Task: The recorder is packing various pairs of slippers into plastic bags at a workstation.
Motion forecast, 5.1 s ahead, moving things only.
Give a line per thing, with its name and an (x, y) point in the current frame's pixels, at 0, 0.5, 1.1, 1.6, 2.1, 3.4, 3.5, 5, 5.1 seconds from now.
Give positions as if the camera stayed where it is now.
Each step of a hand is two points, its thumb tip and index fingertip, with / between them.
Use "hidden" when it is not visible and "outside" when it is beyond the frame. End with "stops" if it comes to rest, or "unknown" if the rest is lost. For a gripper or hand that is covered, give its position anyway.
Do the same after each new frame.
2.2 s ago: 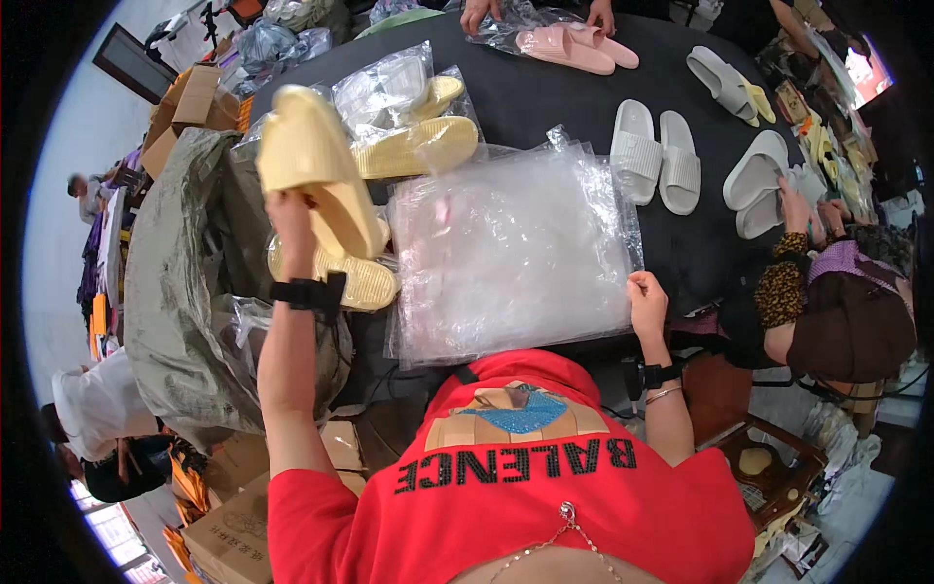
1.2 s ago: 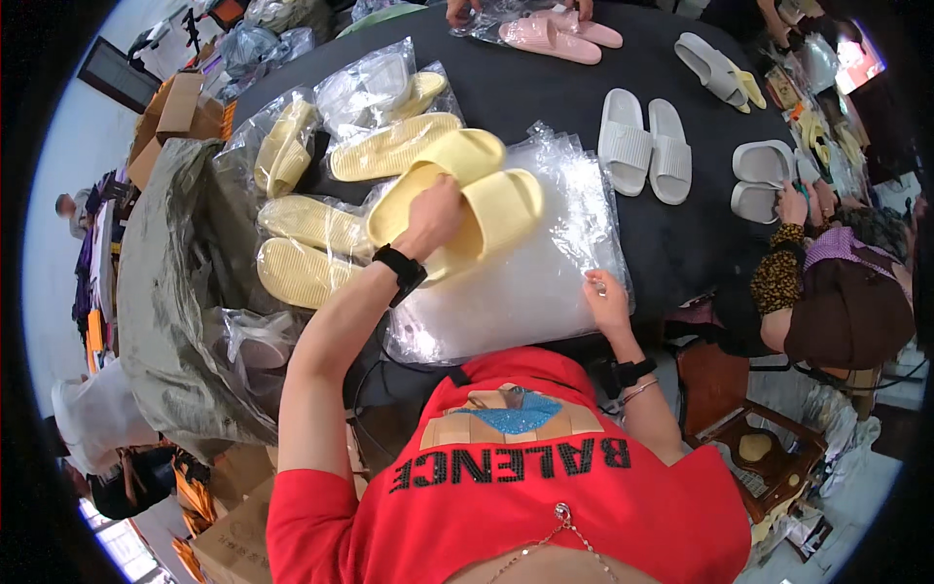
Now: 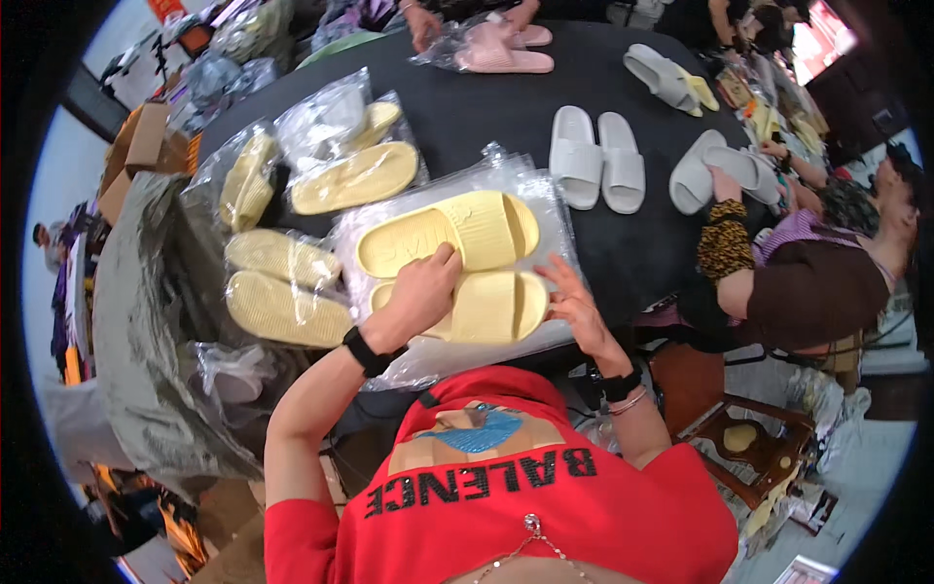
pair of yellow slippers: (452, 267) (545, 208) (623, 139) stops
pair of yellow slippers: (286, 286) (286, 286) (270, 296) (279, 295) (204, 200) (444, 289) (444, 288) (424, 285) (429, 284)
clear plastic bag: (287, 286) (287, 286) (271, 294) (281, 293) (207, 190) (443, 294) (444, 295) (423, 294) (426, 293)
left hand: (447, 283)/(451, 269) (463, 256)/(466, 233) (266, 312)/(245, 310) (264, 294)/(246, 297) (292, 256)/(274, 222) (364, 293)/(349, 281) (378, 297)/(359, 282) (448, 297)/(449, 266) (449, 298)/(452, 270)
right hand: (551, 302)/(545, 258) (565, 254)/(567, 224) (559, 248)/(562, 227) (527, 306)/(529, 267) (509, 313)/(512, 279) (534, 276)/(530, 281) (538, 273)/(536, 278) (537, 283)/(533, 277) (536, 282)/(532, 280)

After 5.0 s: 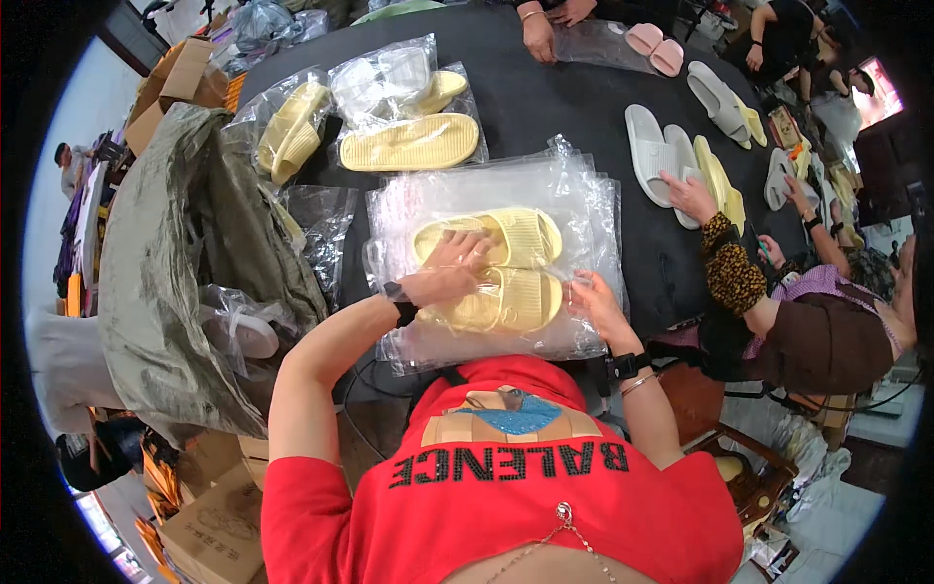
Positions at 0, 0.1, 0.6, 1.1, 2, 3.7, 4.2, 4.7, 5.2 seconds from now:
pair of yellow slippers: (489, 270) (491, 270) (395, 266) (405, 144) (442, 205) (463, 276) (660, 157) (646, 171) (646, 171)
left hand: (489, 281)/(497, 250) (490, 281)/(498, 254) (374, 274)/(377, 258) (364, 172)/(365, 154) (433, 210)/(438, 198) (443, 284)/(453, 269) (432, 274)/(438, 256) (345, 255)/(346, 247) (237, 289)/(228, 282)
right hand: (576, 282)/(573, 275) (576, 281)/(571, 278) (610, 271)/(598, 275) (584, 254)/(584, 244) (549, 311)/(557, 282) (524, 286)/(526, 248) (650, 208)/(673, 195) (540, 300)/(546, 261) unknown

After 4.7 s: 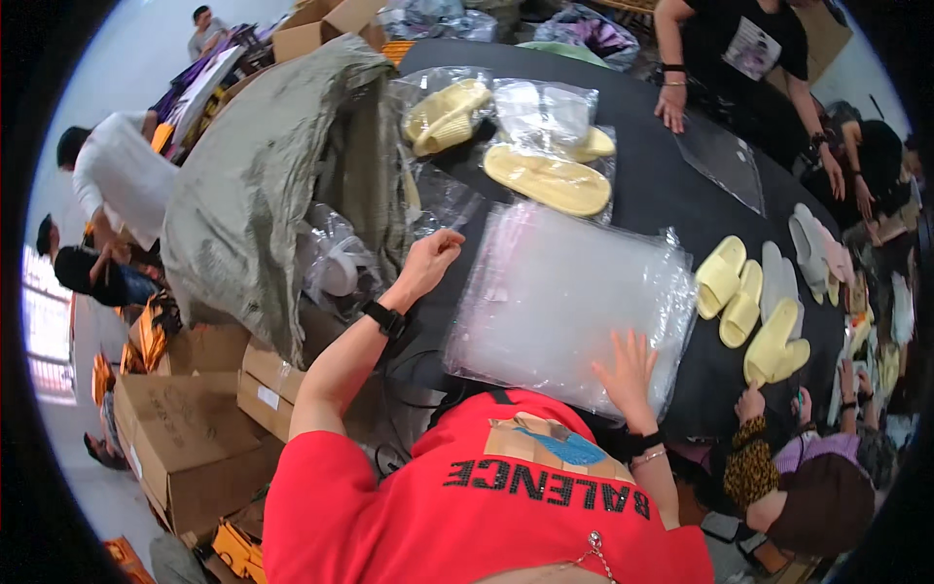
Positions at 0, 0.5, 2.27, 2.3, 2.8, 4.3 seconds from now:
pair of grey slippers: hidden hidden (566, 285) (565, 286) (569, 287) (490, 149)
left hand: (455, 246)/(458, 239) (329, 224)/(323, 213) (494, 270)/(479, 255) (495, 271)/(478, 255) (517, 293)/(530, 284) (468, 166)/(475, 138)

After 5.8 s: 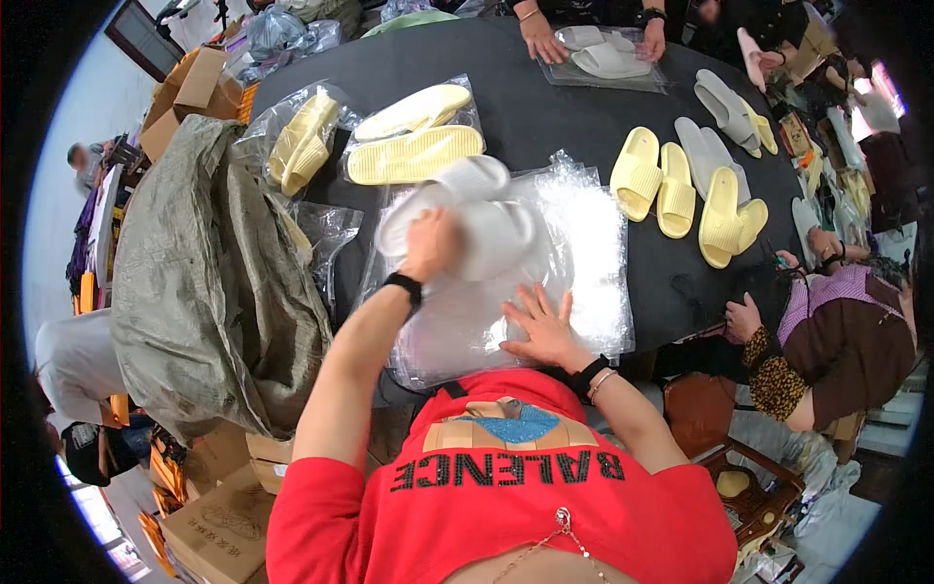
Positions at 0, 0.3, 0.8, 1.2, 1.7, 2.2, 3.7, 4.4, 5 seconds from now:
pair of grey slippers: (457, 219) (381, 225) (545, 253) (667, 196) stops
pair of yellow slippers: (414, 137) (414, 137) (414, 137) (414, 137) (414, 137) (414, 137) (521, 200) (511, 271) (505, 272)
clear plastic bag: (416, 134) (416, 134) (416, 134) (416, 134) (416, 134) (416, 134) (521, 191) (492, 267) (490, 268)
left hand: (448, 234)/(452, 218) (364, 244)/(364, 233) (508, 269)/(520, 255) (445, 272)/(449, 266) (347, 244)/(344, 230) (274, 254)/(262, 245) (419, 236)/(428, 237) (377, 256)/(374, 246) (382, 271)/(412, 306)
right hand: (506, 346)/(509, 304) (509, 333)/(515, 288) (582, 277)/(590, 258) (620, 252)/(642, 238) (526, 342)/(531, 296) (528, 342)/(533, 296) (590, 286)/(577, 272) (583, 290)/(590, 275) (587, 288)/(583, 281)

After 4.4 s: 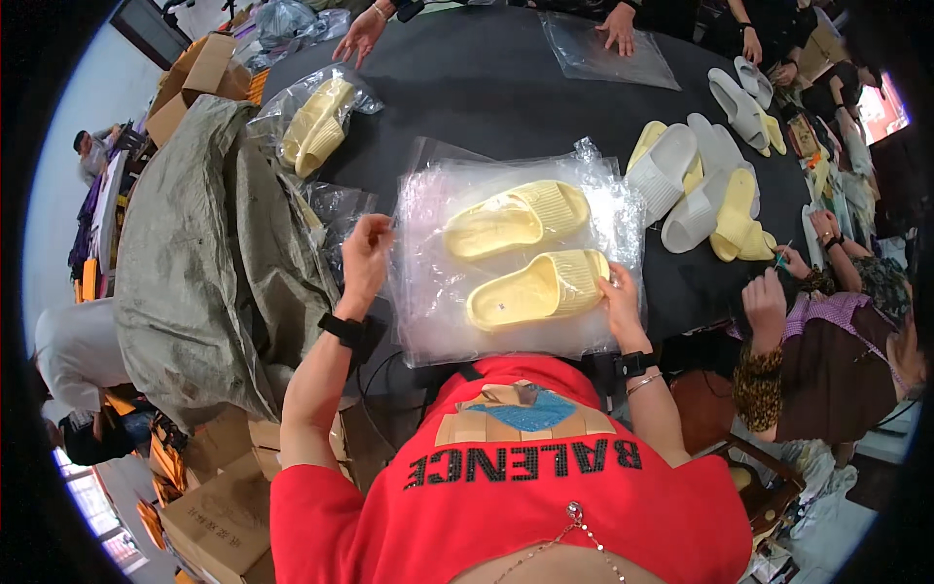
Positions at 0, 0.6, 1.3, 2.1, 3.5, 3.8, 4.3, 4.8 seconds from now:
pair of yellow slippers: (528, 255) (522, 256) (515, 255) (319, 216) (498, 285) (452, 275) (425, 233) (516, 272)
left hand: (396, 236)/(394, 226) (403, 251)/(431, 287) (511, 260)/(512, 245) (306, 226)/(305, 213) (485, 289)/(488, 280) (432, 282)/(433, 273) (399, 252)/(401, 245) (514, 285)/(523, 276)
right hand: (598, 278)/(605, 263) (602, 276)/(597, 269) (594, 278)/(591, 278) (625, 279)/(629, 270) (569, 294)/(566, 280) (566, 294)/(565, 281) (571, 295)/(583, 258) (570, 302)/(576, 265)

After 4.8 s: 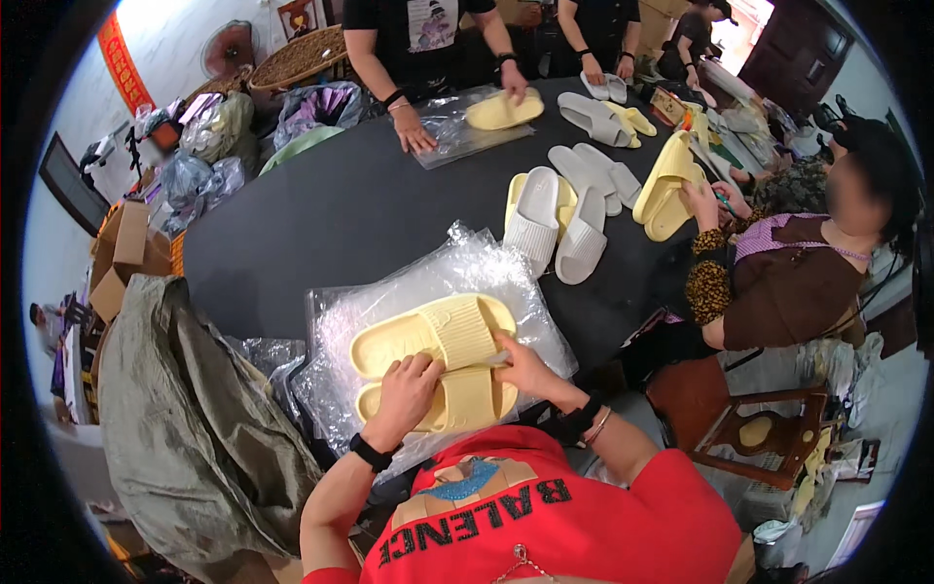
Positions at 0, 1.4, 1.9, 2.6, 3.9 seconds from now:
pair of yellow slippers: (435, 365) (576, 193) stops
left hand: (432, 377)/(436, 367) (434, 427)/(430, 392) (393, 414)/(396, 406) (396, 408)/(384, 391) (373, 392)/(337, 365)
right hand: (490, 371)/(484, 338) (517, 347)/(524, 325) (505, 371)/(513, 347) (539, 323)/(536, 290) (522, 334)/(541, 300)

